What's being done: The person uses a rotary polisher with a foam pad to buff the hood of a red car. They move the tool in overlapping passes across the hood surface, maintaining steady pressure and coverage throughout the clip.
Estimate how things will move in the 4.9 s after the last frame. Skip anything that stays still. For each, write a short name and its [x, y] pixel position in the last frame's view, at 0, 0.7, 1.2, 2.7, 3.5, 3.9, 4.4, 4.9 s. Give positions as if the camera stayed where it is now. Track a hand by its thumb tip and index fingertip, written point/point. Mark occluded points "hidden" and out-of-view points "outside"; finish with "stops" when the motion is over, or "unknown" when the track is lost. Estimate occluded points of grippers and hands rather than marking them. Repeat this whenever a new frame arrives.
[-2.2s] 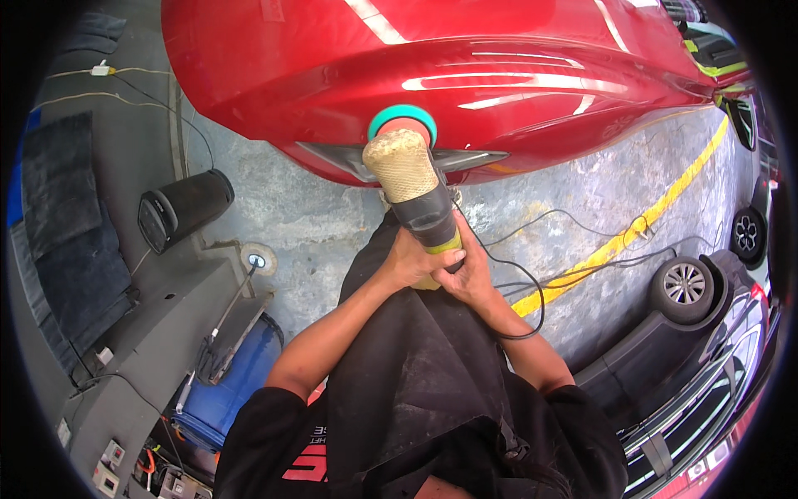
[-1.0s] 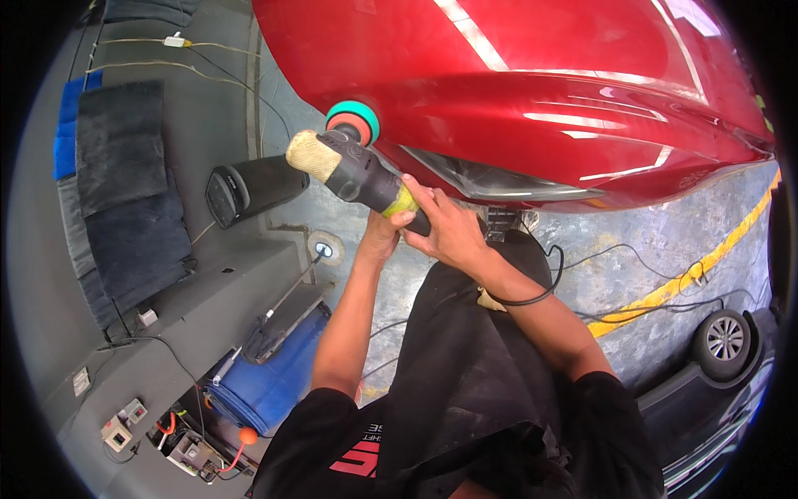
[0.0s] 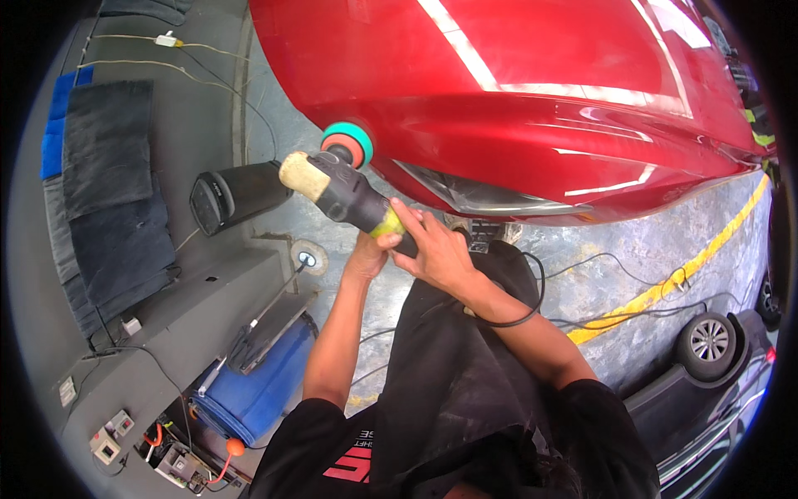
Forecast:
rotary polisher with green foam pad: [348, 193] [379, 209] [487, 243] [547, 239] [672, 205] [703, 208] [668, 210] [634, 213]
left hand: [399, 238]/[408, 206] [432, 257]/[433, 220] [523, 308]/[517, 276] [571, 312]/[568, 287] [684, 263]/[678, 240] [708, 263]/[703, 233] [678, 270]/[672, 238] [650, 276]/[646, 245]
right hand: [399, 259]/[395, 199] [428, 274]/[429, 217] [495, 316]/[522, 263] [535, 314]/[572, 268] [661, 273]/[676, 233] [685, 266]/[692, 234] [648, 273]/[668, 237] [615, 280]/[638, 240]

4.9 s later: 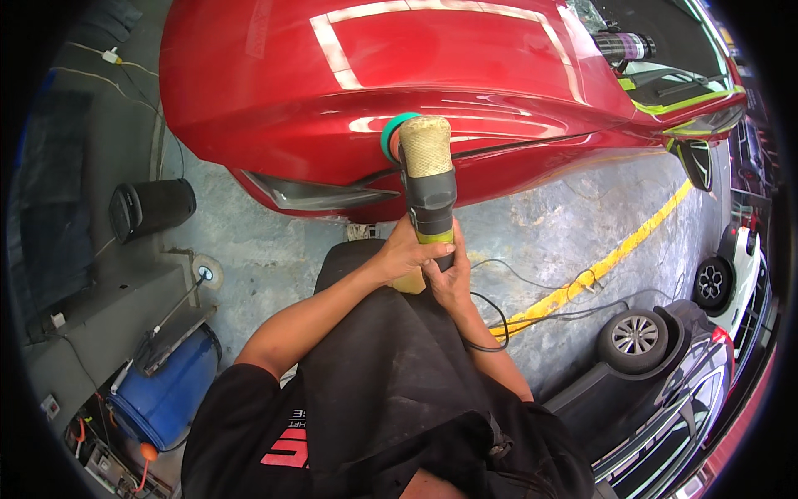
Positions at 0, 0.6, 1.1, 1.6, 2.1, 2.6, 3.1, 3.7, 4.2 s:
rotary polisher with green foam pad: [428, 187] [351, 196] [517, 186] [391, 211] [437, 183] [373, 187] [303, 208] [214, 198] [176, 181]
left hand: [449, 246]/[449, 217] [402, 248]/[400, 221] [520, 246]/[519, 212] [420, 269]/[422, 242] [445, 252]/[441, 218] [404, 247]/[402, 227] [345, 248]/[345, 226] [237, 219]/[254, 199] [190, 198]/[208, 181]
right hand: [420, 257]/[448, 216] [379, 265]/[396, 210] [489, 250]/[512, 223] [399, 277]/[420, 231] [413, 263]/[448, 224] [381, 271]/[406, 215] [341, 275]/[346, 217] [257, 252]/[244, 197] [212, 226]/[198, 180]

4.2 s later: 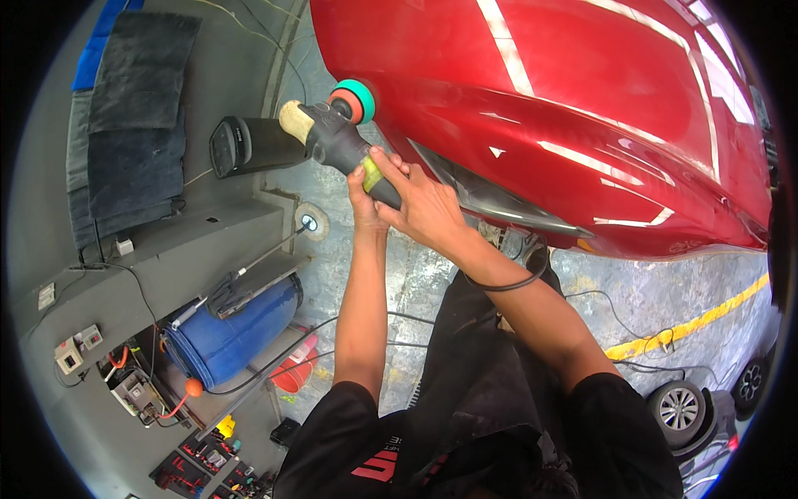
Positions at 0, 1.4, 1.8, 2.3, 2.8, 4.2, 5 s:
rotary polisher with green foam pad: [337, 141] [323, 125] [377, 167] [338, 134] [387, 173] [486, 236] [697, 267]
left hand: [356, 168]/[380, 151] [343, 150]/[365, 134] [403, 202]/[425, 179] [357, 160]/[383, 144] [412, 206]/[436, 188] [523, 273]/[519, 249] [700, 320]/[694, 289]
right hand: [381, 211]/[375, 149] [364, 191]/[360, 131] [416, 243]/[420, 179] [380, 205]/[379, 143] [428, 250]/[433, 188] [525, 313]/[534, 251] [661, 328]/[693, 288]

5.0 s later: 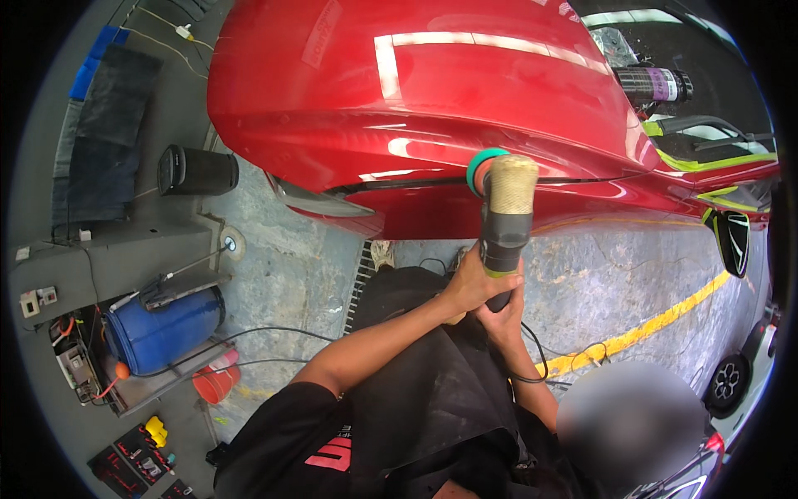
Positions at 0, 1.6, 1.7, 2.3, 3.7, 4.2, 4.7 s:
rotary polisher with green foam pad: [505, 222] [528, 218] [530, 217] [416, 179] [263, 164] [340, 167] [452, 183]
left hand: [520, 279]/[509, 248] [545, 277]/[533, 252] [549, 276]/[537, 252] [450, 222]/[446, 215] [287, 189]/[296, 189] [368, 201]/[374, 201] [485, 227]/[479, 225]
right hand: [472, 297]/[516, 250] [504, 308]/[536, 253] [510, 309]/[540, 254] [425, 268]/[458, 203] [276, 232]/[293, 174] [355, 254]/[380, 188] [469, 281]/[492, 213]

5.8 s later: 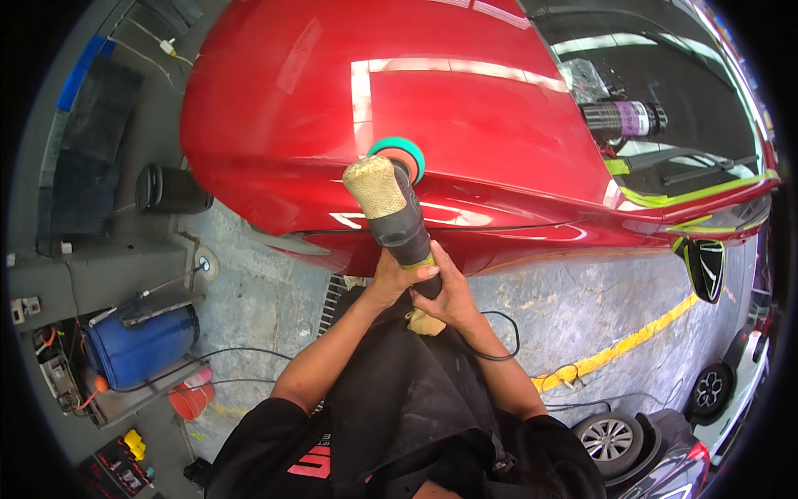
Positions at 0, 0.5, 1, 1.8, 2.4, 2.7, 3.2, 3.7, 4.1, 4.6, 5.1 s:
rotary polisher with green foam pad: [394, 217] [308, 206] [229, 196] [210, 187] [181, 179] [175, 182] [210, 205] [218, 203] [236, 211] [266, 220] [263, 218]
left hand: [433, 270]/[429, 237] [339, 248]/[339, 220] [250, 223]/[262, 206] [228, 213]/[242, 197] [194, 198]/[208, 185] [188, 196]/[200, 187] [224, 225]/[235, 220] [236, 232]/[246, 228] [251, 243]/[262, 239] [282, 263]/[295, 259] [281, 259]/[293, 255]
right hand: [413, 294]/[436, 238] [342, 277]/[344, 220] [263, 261]/[252, 202] [237, 247]/[226, 192] [210, 230]/[197, 184] [198, 229]/[189, 183] [220, 273]/[230, 212] [235, 275]/[244, 216] [235, 288]/[266, 231] [262, 305]/[298, 247] [261, 303]/[297, 243]

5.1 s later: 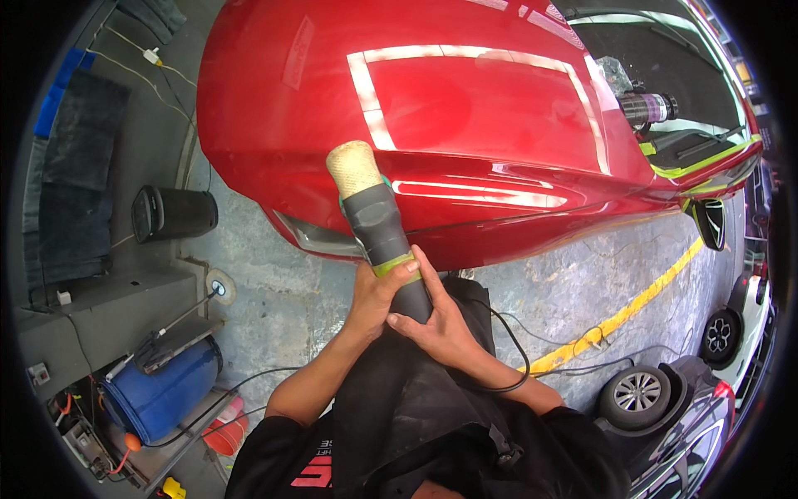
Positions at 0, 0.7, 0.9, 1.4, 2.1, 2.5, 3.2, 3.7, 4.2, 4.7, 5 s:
rotary polisher with green foam pad: [375, 223] [322, 210] [333, 209] [318, 208] [343, 219] [389, 221] [380, 218] [497, 226] [534, 240] [376, 243] [351, 238]
left hand: [416, 265]/[413, 259] [371, 251]/[364, 221] [380, 252]/[373, 221] [367, 247]/[365, 217] [388, 250]/[385, 242] [433, 257]/[427, 250] [433, 257]/[427, 248] [547, 273]/[532, 258] [562, 297]/[547, 273] [419, 290]/[412, 259] [362, 268]/[400, 264]
right hand: [394, 320]/[422, 245] [367, 284]/[367, 224] [375, 286]/[377, 224] [372, 282]/[365, 220] [381, 302]/[390, 233] [421, 308]/[433, 237] [418, 303]/[429, 232] [523, 310]/[531, 248] [526, 323]/[548, 273] [405, 323]/[419, 262] [382, 331]/[403, 270]

